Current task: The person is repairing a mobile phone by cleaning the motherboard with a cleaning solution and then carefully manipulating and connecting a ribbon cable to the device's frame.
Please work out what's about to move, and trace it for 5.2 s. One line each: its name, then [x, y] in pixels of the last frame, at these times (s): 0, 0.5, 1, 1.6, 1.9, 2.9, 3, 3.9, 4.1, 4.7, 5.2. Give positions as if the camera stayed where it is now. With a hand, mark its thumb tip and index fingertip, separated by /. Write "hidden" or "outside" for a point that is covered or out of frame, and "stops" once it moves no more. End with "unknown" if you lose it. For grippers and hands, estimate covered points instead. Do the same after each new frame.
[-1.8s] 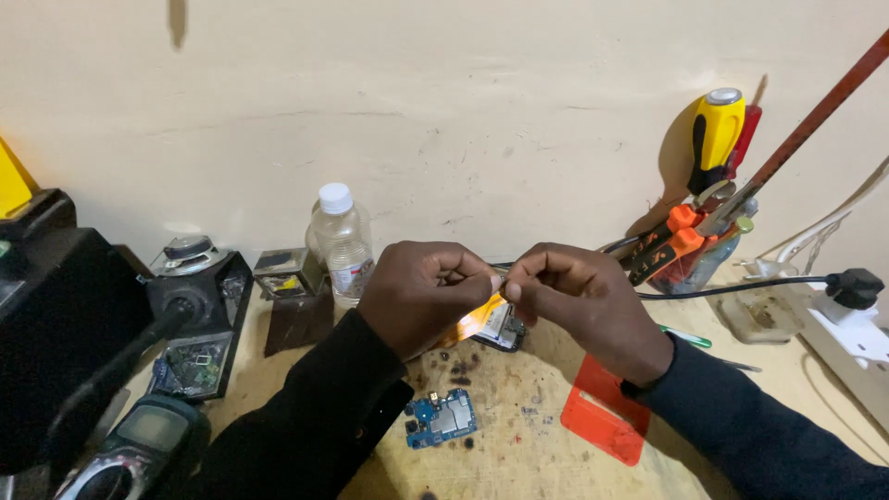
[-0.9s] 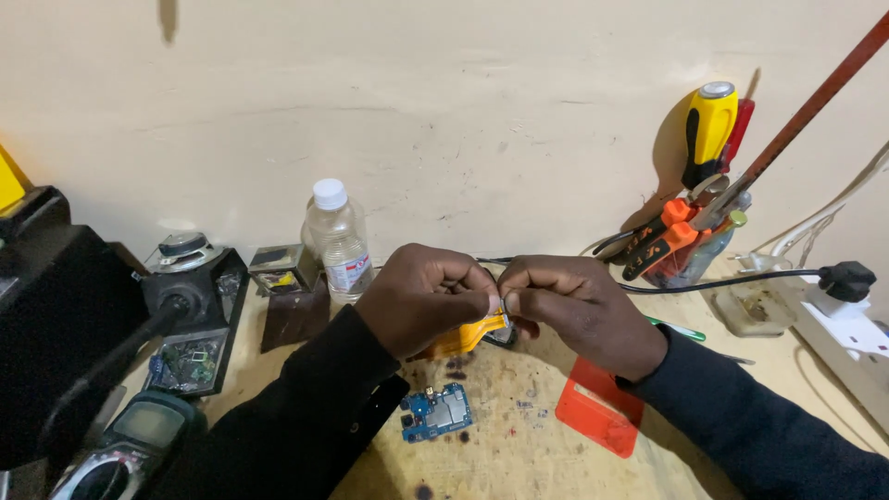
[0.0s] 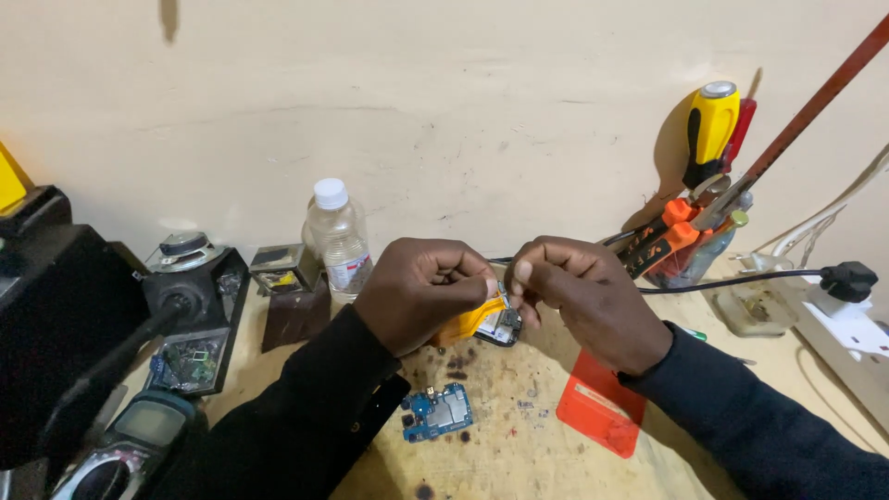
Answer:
orange ribbon cable: [472, 321] [474, 332] [483, 336] [480, 320] [498, 308] [486, 335] [485, 336] [484, 327] [484, 324] [478, 317] [478, 326]
left hand: [486, 283]/[496, 288] [494, 289]/[494, 297] [506, 291]/[507, 297] [492, 285]/[503, 294] [494, 284]/[494, 298] [497, 297]/[495, 310] [500, 296]/[503, 306] [498, 287]/[510, 293] [499, 284]/[508, 292] [490, 279]/[497, 282] [497, 281]/[497, 289]
right hand: [520, 269]/[508, 291] [510, 280]/[509, 294] [524, 278]/[515, 300] [515, 271]/[510, 277] [514, 287]/[504, 289] [515, 292]/[513, 303] [515, 291]/[514, 302] [543, 267]/[539, 281] [521, 272]/[516, 277] [508, 289]/[510, 283] [558, 230]/[559, 259]

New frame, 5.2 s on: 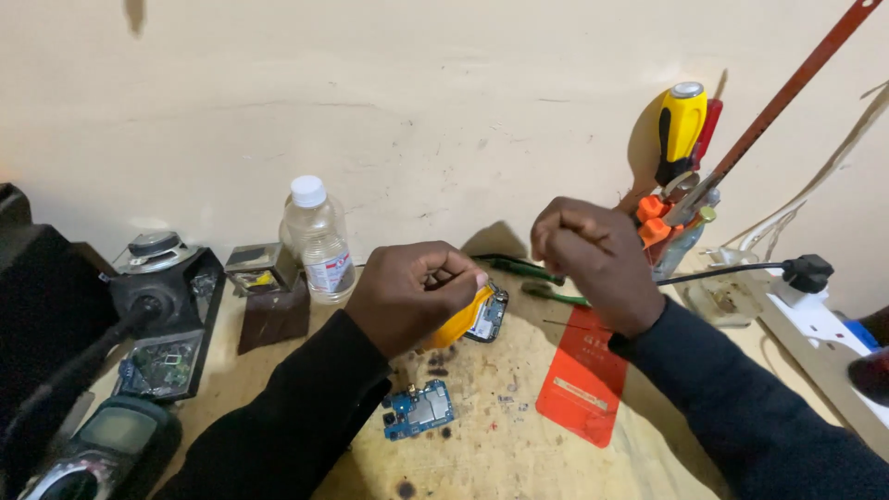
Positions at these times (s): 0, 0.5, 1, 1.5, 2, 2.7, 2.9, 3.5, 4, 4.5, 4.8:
orange ribbon cable: [460, 322] [455, 311] [450, 319] [469, 325] [432, 285] [462, 335] [464, 327] [450, 296] [461, 271] [464, 311] [467, 309]
left hand: [479, 277]/[478, 286] [467, 267]/[471, 267] [459, 278]/[478, 277] [491, 286]/[494, 281] [454, 242]/[460, 243] [496, 301]/[496, 294] [496, 288]/[496, 276] [464, 249]/[471, 255] [489, 275]/[463, 216] [482, 269]/[489, 267] [487, 277]/[492, 268]
right hand: [538, 227]/[539, 255] [573, 321]/[576, 321] [520, 286]/[516, 282] [502, 290]/[498, 293] [520, 274]/[514, 279] [521, 270]/[525, 268] [517, 279]/[519, 271] [519, 281]/[516, 278] [531, 255]/[513, 245] [522, 265]/[507, 265] [523, 269]/[510, 266]

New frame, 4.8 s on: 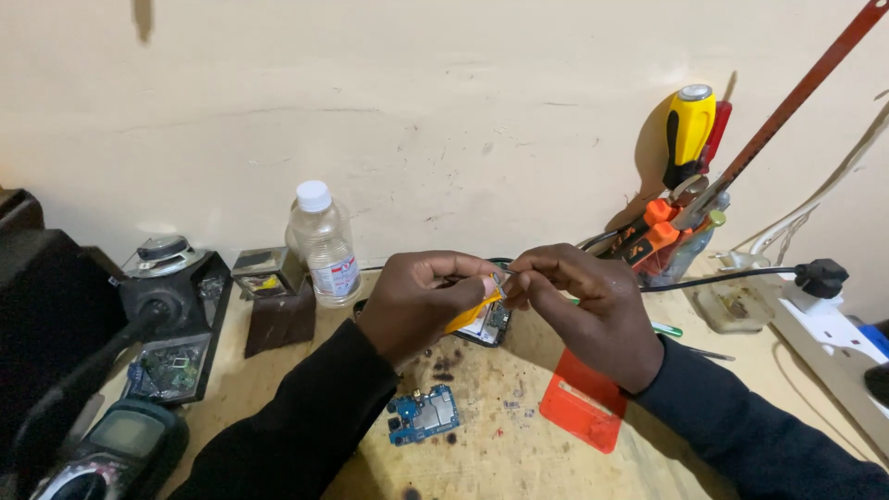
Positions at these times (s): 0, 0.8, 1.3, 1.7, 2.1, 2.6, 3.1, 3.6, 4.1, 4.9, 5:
right hand: [527, 274]/[513, 271] [526, 282]/[511, 272] [527, 282]/[510, 273] [526, 282]/[509, 273] [522, 283]/[502, 278] [514, 281]/[500, 280] [521, 277]/[502, 277] [521, 278]/[505, 283] stops

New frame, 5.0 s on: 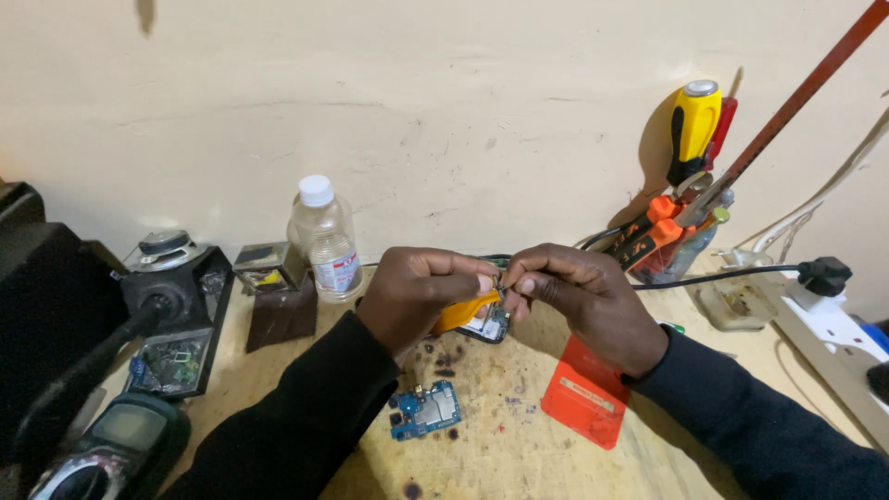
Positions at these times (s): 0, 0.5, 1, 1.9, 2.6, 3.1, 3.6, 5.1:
left hand: [480, 281]/[492, 272] [481, 279]/[493, 269] [482, 282]/[490, 269] [482, 287]/[492, 275] [473, 279]/[487, 265] [477, 281]/[488, 268] [478, 278]/[486, 267] [473, 263]/[472, 258]
right hand: [520, 278]/[505, 284] [520, 281]/[505, 286] [522, 279]/[506, 280] [525, 273]/[513, 275] [549, 279]/[536, 283] [535, 281]/[531, 285] [541, 296]/[528, 298] [538, 294]/[540, 295]

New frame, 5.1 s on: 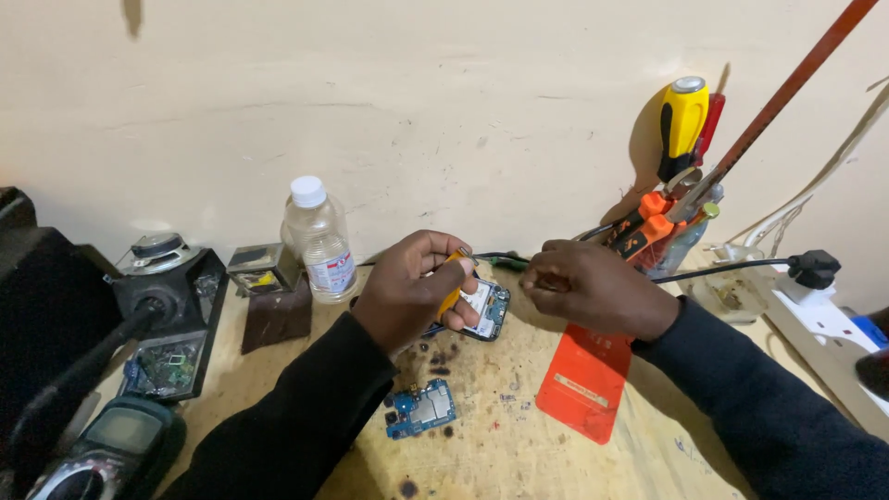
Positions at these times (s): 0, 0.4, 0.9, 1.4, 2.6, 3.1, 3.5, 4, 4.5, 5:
orange ribbon cable: [450, 299] [450, 301] [452, 300] [451, 299] [454, 315] stops
left hand: [468, 262]/[466, 257] [471, 265]/[470, 261] [472, 268]/[473, 258] [471, 265]/[472, 259] [485, 278]/[482, 270] [486, 282]/[482, 272] [489, 282]/[484, 272] [492, 287]/[486, 276] [488, 286]/[489, 280] [485, 290]/[486, 284]
right hand: [533, 291]/[535, 292] [536, 293]/[534, 297] [527, 297]/[523, 290] [529, 293]/[517, 288] [507, 281]/[495, 274] [504, 278]/[492, 271] [504, 280]/[489, 272] [505, 283]/[488, 277] stops

